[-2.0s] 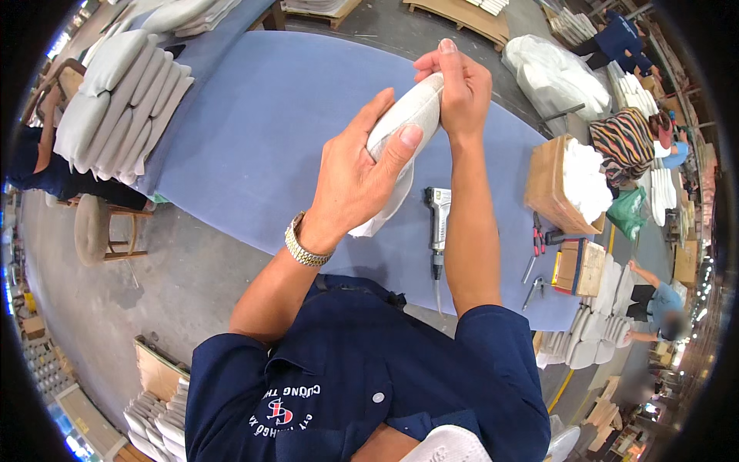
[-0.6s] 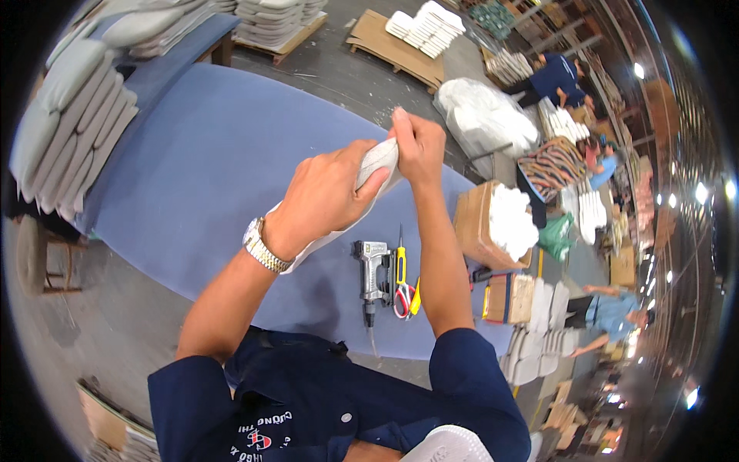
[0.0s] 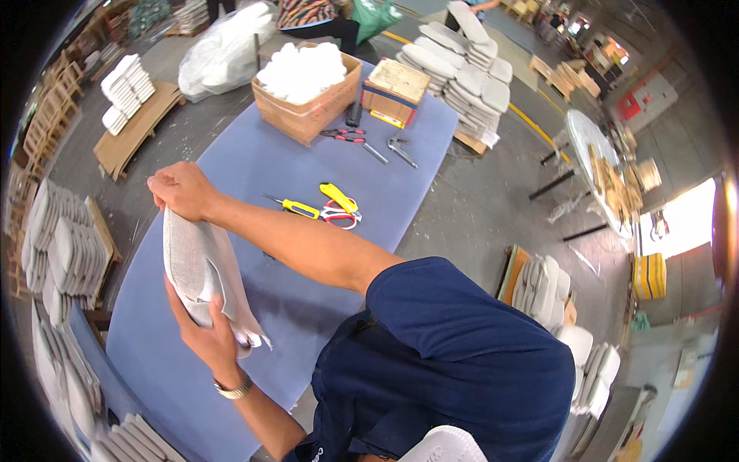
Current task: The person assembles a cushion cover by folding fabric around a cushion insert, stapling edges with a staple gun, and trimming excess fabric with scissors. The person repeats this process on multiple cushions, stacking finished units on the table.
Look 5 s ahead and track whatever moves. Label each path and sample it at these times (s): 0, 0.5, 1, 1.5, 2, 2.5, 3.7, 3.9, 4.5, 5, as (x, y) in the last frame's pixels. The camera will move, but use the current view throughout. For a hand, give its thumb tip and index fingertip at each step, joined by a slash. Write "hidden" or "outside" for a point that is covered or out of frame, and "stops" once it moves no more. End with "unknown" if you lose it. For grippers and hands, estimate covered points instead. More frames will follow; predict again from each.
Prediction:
gray fabric-covered cushion: (206, 271) (214, 265) (253, 314) (247, 314) (238, 305) (218, 302) (182, 292) (185, 287) (210, 274) (205, 276)
silver pneumatic staple gun: (301, 238) (301, 238) (301, 238) (301, 238) (301, 238) (301, 238) (301, 238) (301, 238) (301, 238) (302, 219)
left hand: (208, 294)/(173, 277) (193, 324)/(183, 297) (200, 291)/(218, 277) (209, 294)/(219, 283) (188, 246)/(200, 236) (184, 236)/(199, 233) (170, 299)/(187, 296) (159, 277)/(174, 265) (193, 246)/(193, 235) (202, 252)/(188, 234)
right hand: (151, 183)/(161, 205) (216, 192)/(202, 207) (219, 241)/(222, 231) (204, 249)/(197, 244) (200, 240)/(204, 238) (193, 242)/(193, 243) (179, 273)/(187, 278) (185, 264)/(194, 270) (237, 256)/(240, 251) (299, 237)/(300, 213)

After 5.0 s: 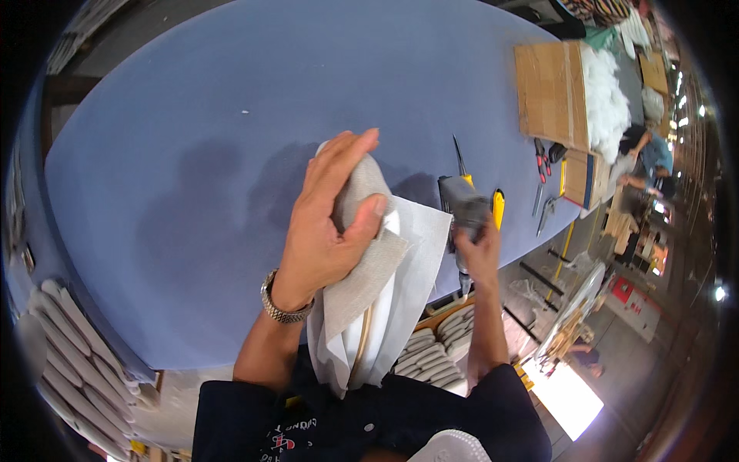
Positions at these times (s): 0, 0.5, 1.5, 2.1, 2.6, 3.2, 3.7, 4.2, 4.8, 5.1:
gray fabric-covered cushion: (372, 277) (364, 292) (356, 268) (358, 274) (346, 275) (216, 274) (295, 335) (290, 287) (278, 306) (291, 290)
silver pneumatic staple gun: (465, 214) (478, 248) (470, 228) (462, 223) (447, 253) (404, 234) stops
left hand: (377, 205)/(370, 138) (390, 220)/(383, 139) (414, 131)/(377, 162) (414, 123)/(386, 156) (350, 105)/(359, 139) (110, 341)/(94, 296) (237, 363)/(244, 341) (283, 305)/(252, 244) (252, 240)/(211, 167) (261, 192)/(253, 139)
right hand: (450, 233)/(468, 205) (465, 265)/(447, 193) (459, 262)/(425, 165) (446, 244)/(420, 159) (435, 276)/(443, 211) (342, 284)/(329, 268) (467, 406)/(420, 298) (281, 226)/(301, 130) (295, 165)/(304, 158) (287, 138)/(296, 134)

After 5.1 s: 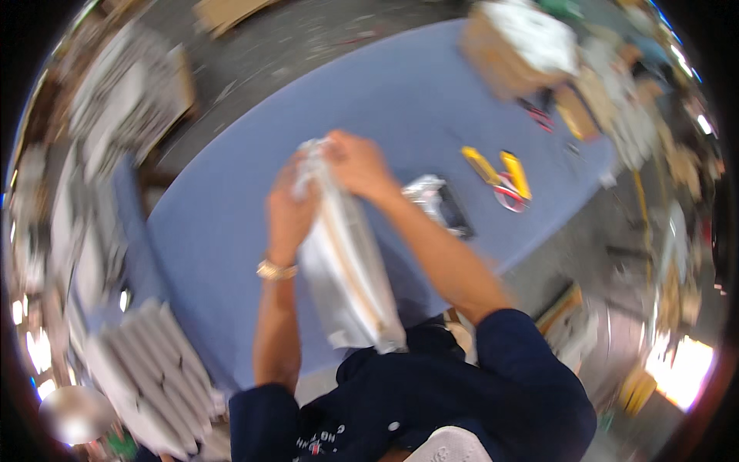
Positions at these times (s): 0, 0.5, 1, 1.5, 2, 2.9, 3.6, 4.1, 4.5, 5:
gray fabric-covered cushion: (346, 254) (350, 257) (351, 265) (349, 263) (346, 256) (320, 250) (355, 249) (356, 258) (352, 253) (357, 251)
left hand: (309, 181)/(299, 155) (306, 160)/(306, 150) (303, 161)/(303, 157) (303, 165)/(303, 148) (305, 170)/(303, 152) (296, 177)/(296, 157) (323, 151)/(328, 155) (331, 158)/(336, 146) (327, 154)/(334, 149) (326, 151)/(335, 153)
right hand: (319, 152)/(326, 152) (325, 150)/(327, 144) (314, 165)/(318, 154) (306, 164)/(308, 152) (307, 155)/(308, 150) (306, 151)/(322, 167) (329, 157)/(354, 168) (338, 174)/(351, 176) (343, 158)/(354, 169) (329, 171)/(343, 176)

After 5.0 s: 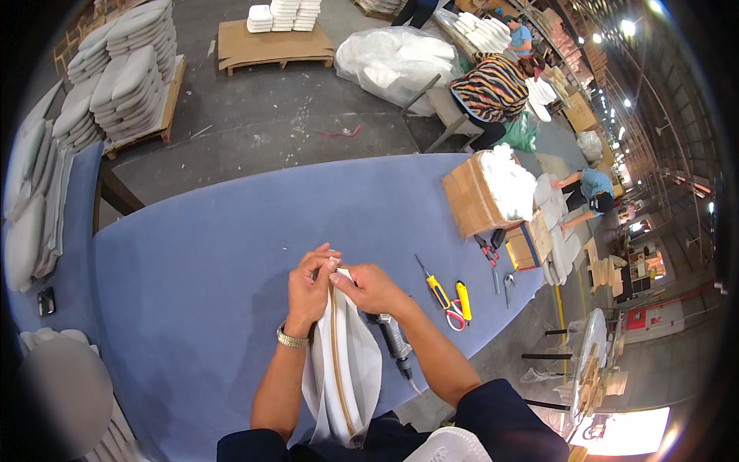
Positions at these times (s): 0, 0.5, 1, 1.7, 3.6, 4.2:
gray fabric-covered cushion: (342, 358) (334, 354) (331, 343) (335, 351) (321, 336) (321, 331)
silver pneumatic staple gun: (393, 335) (393, 335) (393, 335) (393, 335) (390, 287) (385, 277)
left hand: (333, 262)/(337, 265) (321, 283)/(326, 287) (318, 291)/(325, 296) (339, 283)/(343, 259) (338, 298)/(339, 250) (332, 228)/(350, 263)
right hand: (331, 280)/(337, 287) (323, 318)/(336, 316) (332, 327)/(341, 325) (334, 328)/(338, 323) (379, 305)/(360, 267) (374, 298)/(350, 260)

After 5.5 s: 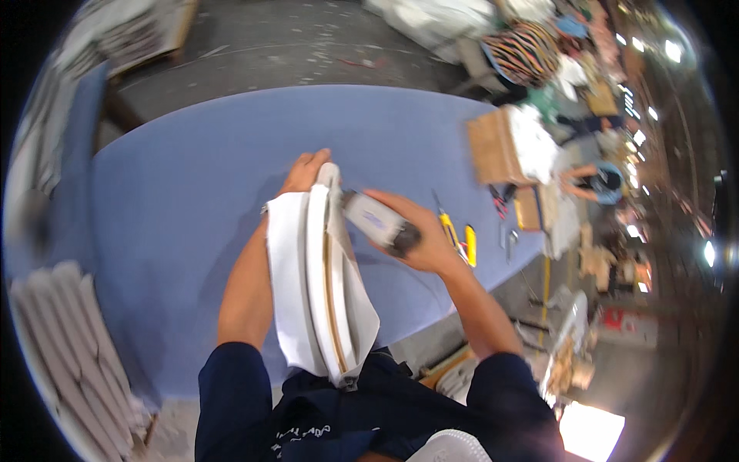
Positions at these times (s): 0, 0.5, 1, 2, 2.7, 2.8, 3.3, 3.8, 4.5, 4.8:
gray fabric-covered cushion: (321, 271) (320, 302) (396, 353) (359, 419) (348, 419) stops
silver pneumatic staple gun: (381, 223) (400, 261) (407, 270) stops
yellow-handled screwdriver: (446, 224) (446, 224) (446, 224) (433, 244) (357, 412) (355, 410) (369, 414) (362, 410) (362, 412) (357, 408)
left hand: (322, 154)/(321, 171) (294, 168)/(244, 227) (420, 333)/(336, 339) (335, 448)/(289, 447) outside outside (323, 458)/outside (337, 451)/(295, 461) outside/(268, 459) outside/(277, 456)
right hand: (378, 244)/(374, 197) (398, 271)/(401, 249) (475, 315)/(473, 303) (421, 258)/(416, 239) (358, 404)/(343, 388) (355, 402)/(342, 386) (361, 402)/(357, 390) (354, 401)/(347, 389) (359, 404)/(346, 390) (352, 403)/(340, 387)

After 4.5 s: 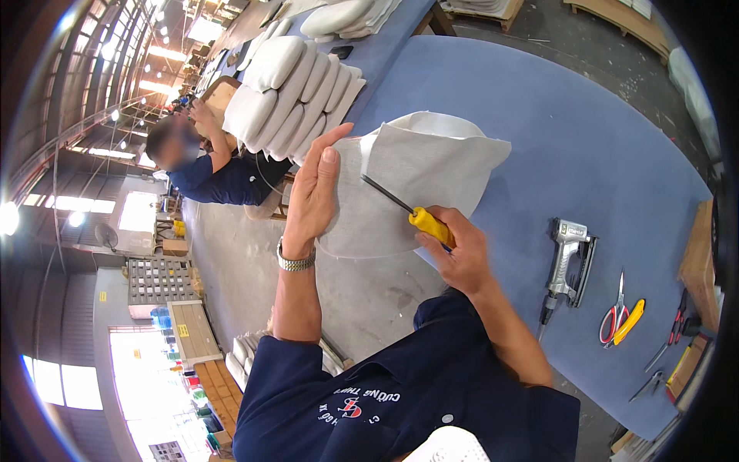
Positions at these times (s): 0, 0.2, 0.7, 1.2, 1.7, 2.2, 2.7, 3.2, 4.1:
gray fabric-covered cushion: (410, 182) (409, 183) (413, 181) (421, 181) (422, 185) (430, 189) (409, 218) (408, 214) (454, 162)
yellow-handled screwdriver: (418, 216) (420, 206) (436, 198) (442, 201) (438, 202) (482, 224) (621, 278) (609, 288) (609, 288)
left hand: (332, 147)/(346, 128) (334, 146)/(351, 129) (368, 155)/(357, 116) (378, 164)/(370, 136) (382, 169)/(371, 141) (398, 184)/(392, 148) (341, 220)/(350, 181) (376, 214)/(383, 172) (453, 182)/(462, 185)
right hand: (423, 232)/(432, 211) (421, 223)/(431, 202) (433, 220)/(443, 200) (444, 221)/(455, 202) (439, 220)/(451, 201) (475, 227)/(480, 210) (616, 283)/(627, 277) (453, 224)/(443, 190) (413, 182)/(408, 169)

